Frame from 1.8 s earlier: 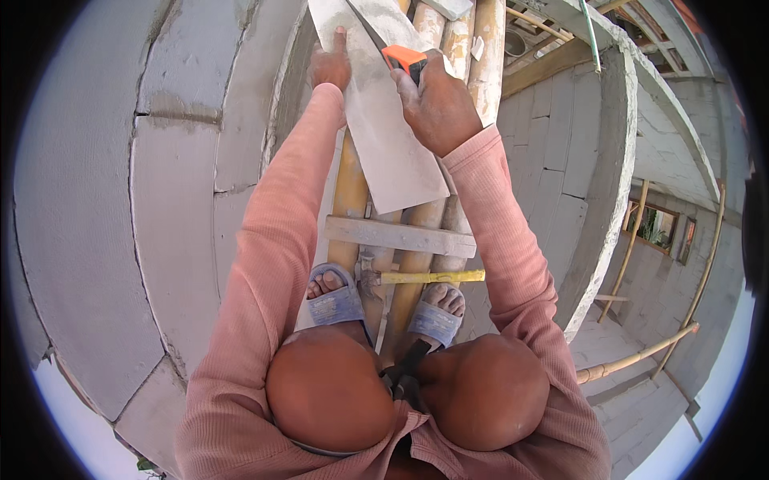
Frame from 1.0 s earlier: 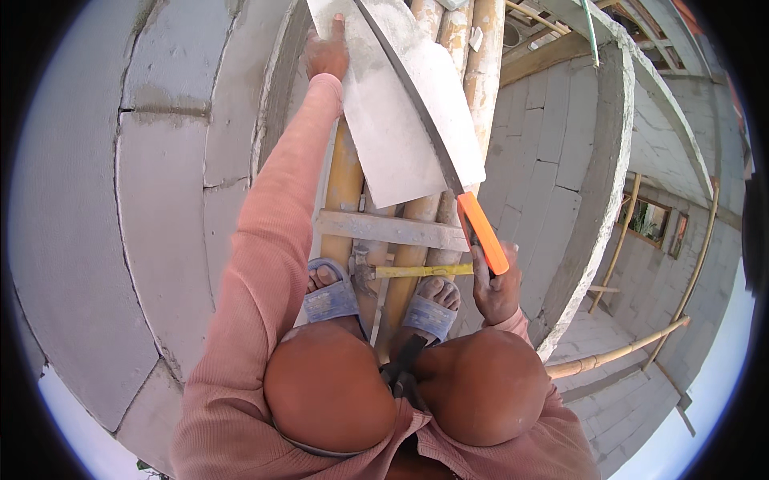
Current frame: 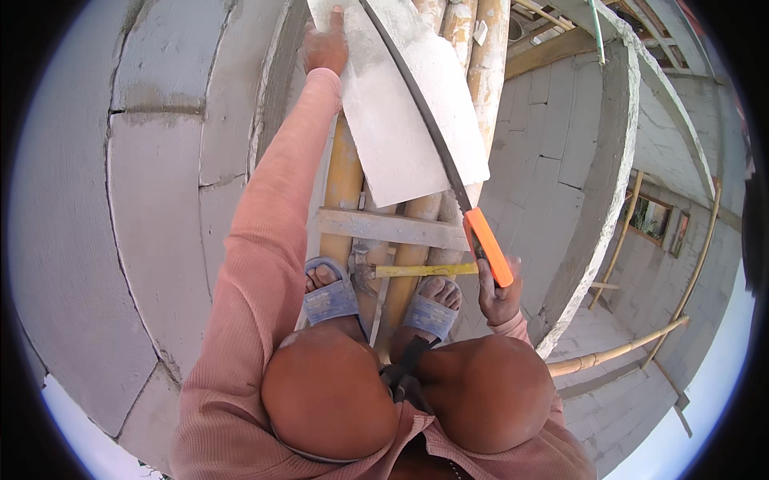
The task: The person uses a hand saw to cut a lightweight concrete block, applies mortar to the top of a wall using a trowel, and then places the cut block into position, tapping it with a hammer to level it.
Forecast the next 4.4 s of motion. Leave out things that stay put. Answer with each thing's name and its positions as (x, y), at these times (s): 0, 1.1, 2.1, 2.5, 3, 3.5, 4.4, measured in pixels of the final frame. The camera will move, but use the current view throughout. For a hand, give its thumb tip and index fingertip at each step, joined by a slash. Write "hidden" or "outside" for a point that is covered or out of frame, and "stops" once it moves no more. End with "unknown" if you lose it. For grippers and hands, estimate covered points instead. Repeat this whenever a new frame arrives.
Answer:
hand saw with orange handle: (442, 151) (438, 138) (442, 148) (429, 137) (420, 97) (403, 91) (390, 18)
white lightweight concrete block: (406, 101) (403, 104) (407, 101) (400, 102) (401, 93) (389, 85) (390, 83)
left hand: (335, 8)/(311, 24) (310, 38)/(304, 26) (335, 5)/(319, 21) (330, 8)/(311, 23) (336, 2)/(317, 18) (330, 16)/(306, 30) (345, 2)/(320, 15)
right hand: (477, 264)/(483, 250) (466, 232)/(472, 225) (468, 248)/(474, 237) (457, 233)/(467, 225) (447, 184)/(464, 175) (436, 174)/(453, 161) (409, 54)/(440, 48)

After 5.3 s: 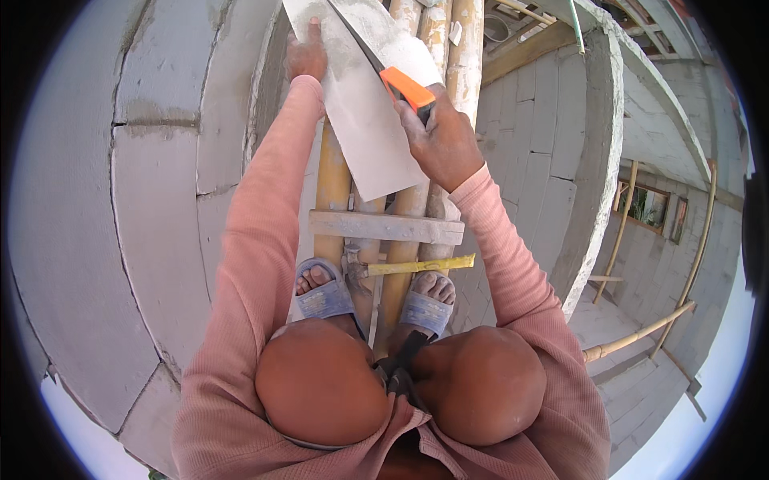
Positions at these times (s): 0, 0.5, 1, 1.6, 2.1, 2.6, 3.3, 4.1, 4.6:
hand saw with orange handle: (376, 64) (372, 76) (381, 106) (428, 169) (436, 181) (432, 178) (403, 135) (409, 141) (411, 126)
white lightweight concrete block: (367, 98) (362, 80) (361, 89) (380, 100) (384, 103) (384, 104) (363, 74) (368, 82) (376, 75)
left hand: (316, 21)/(295, 35) (305, 27)/(296, 43) (302, 33)/(280, 50) (313, 30)/(291, 43) (313, 25)/(297, 44) (313, 27)/(293, 45) (306, 32)/(288, 50) (306, 23)/(292, 40) (314, 19)/(301, 34)
right hand: (401, 115)/(424, 103) (395, 142)/(417, 149) (414, 182)/(424, 183) (466, 275)/(471, 271) (473, 289)/(474, 285) (477, 289)/(479, 290) (447, 241)/(453, 242) (461, 254)/(463, 250) (458, 231)/(462, 231)

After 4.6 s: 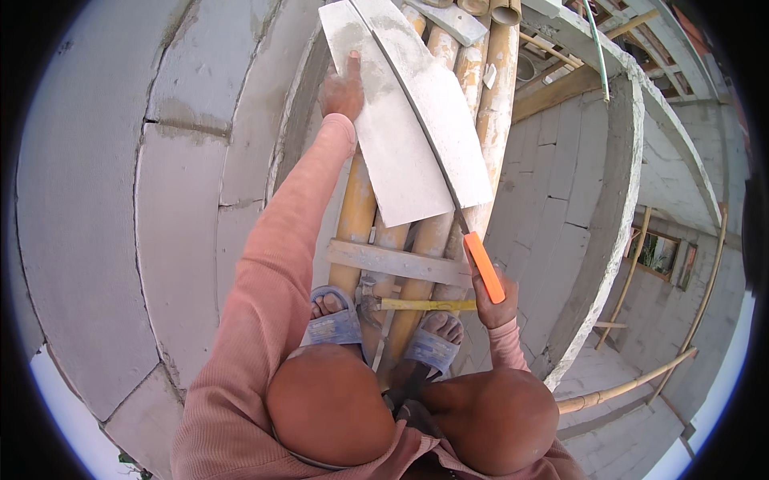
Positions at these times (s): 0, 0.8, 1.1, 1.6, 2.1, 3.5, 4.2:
hand saw with orange handle: (440, 168) (456, 214) (438, 182) (440, 190) (445, 187) (469, 204) (436, 48)
white lightweight concrete block: (411, 114) (408, 132) (401, 130) (398, 125) (401, 120) (409, 132) (405, 123)
left hand: (357, 50)/(342, 62) (346, 52)/(327, 74) (343, 54)/(332, 73) (336, 48)/(320, 65) (342, 48)/(326, 60) (365, 68)/(350, 82) (389, 102)/(349, 109)
right hand: (475, 276)/(478, 276) (484, 322)/(486, 322) (466, 273)/(469, 273) (473, 293)/(474, 291) (480, 294)/(482, 289) (486, 360)/(501, 346) (477, 109)/(482, 112)

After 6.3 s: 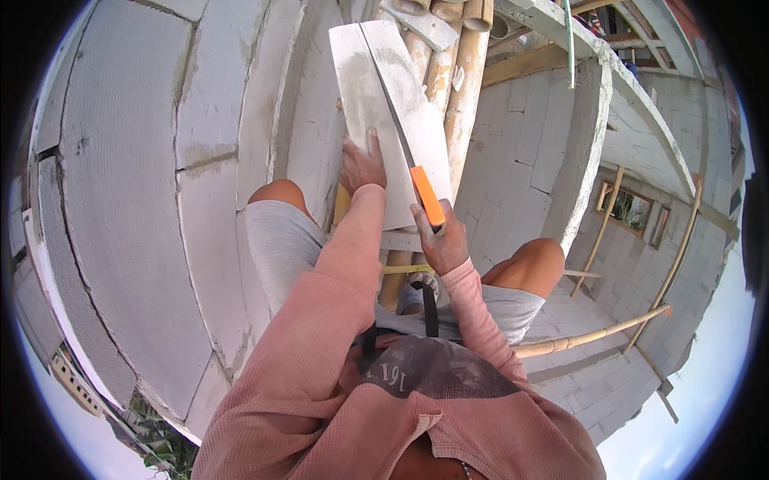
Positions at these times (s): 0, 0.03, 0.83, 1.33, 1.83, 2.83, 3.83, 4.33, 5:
hand saw with orange handle: (405, 146) (408, 158) (399, 122) (407, 144) (411, 164) (422, 195) (483, 209) (492, 219) (514, 220)
white lightweight concrete block: (392, 120) (392, 123) (392, 116) (397, 121) (398, 129) (402, 130) (399, 127) (392, 127) (466, 69)
left hand: (374, 135)/(348, 140) (372, 133)/(345, 139) (375, 141)/(350, 145) (377, 135)/(356, 141) (375, 136)/(352, 142) (375, 125)/(353, 130) (376, 121)/(355, 122) (357, 40)/(355, 56) (439, 3)/outside
right hand: (415, 212)/(429, 207) (419, 236)/(432, 229) (411, 182)/(422, 187) (417, 205)/(427, 209) (420, 228)/(428, 233) (433, 275)/(436, 270) (468, 325)/(474, 323) (467, 329)/(462, 328) (468, 347)/(467, 349)

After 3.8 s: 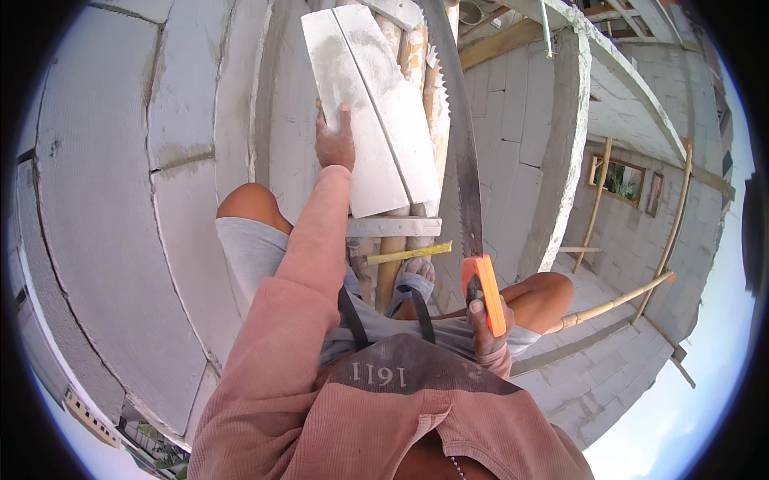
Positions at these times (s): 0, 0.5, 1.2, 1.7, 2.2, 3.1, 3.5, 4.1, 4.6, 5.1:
hand saw with orange handle: (469, 180) (480, 190) (502, 184) (459, 159) (447, 222) (488, 132) (476, 133) (447, 73) (437, 111) (431, 119)
white lightweight concrete block: (373, 110) (366, 111) (426, 27) (419, 13) (414, 14) (430, 22) (442, 37) (426, 29) (417, 38) (411, 39)
left hand: (347, 106)/(327, 112) (319, 28)/(321, 46) outside outside outside outside outside (448, 8)/outside (430, 20)/outside (407, 23)/outside
right hand: (469, 305)/(475, 303) (468, 310)/(463, 310) (471, 329)/(471, 331) (461, 333)/(471, 321) (431, 392)/(443, 374) (460, 262)/(471, 244) (466, 248)/(473, 241) (444, 174)/(454, 177) (447, 214)/(451, 217) (445, 223)/(450, 219)

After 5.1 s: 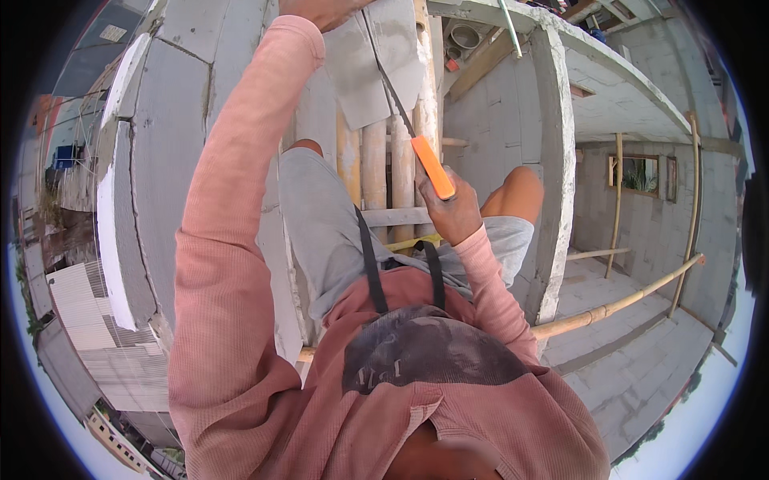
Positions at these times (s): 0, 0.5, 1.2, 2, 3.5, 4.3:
hand saw with orange handle: (398, 106) (398, 106) (398, 118) (400, 111) (399, 124) (402, 99)
left hand: (368, 48)/(341, 14) (362, 50)/(339, 16) (345, 50)/(329, 18) (352, 53)/(342, 24) unknown
right hand: (421, 177)/(427, 177) (421, 179)/(426, 183) (432, 217)/(434, 216) (427, 189)/(432, 192) (425, 203)/(430, 201) (422, 155)/(427, 158)

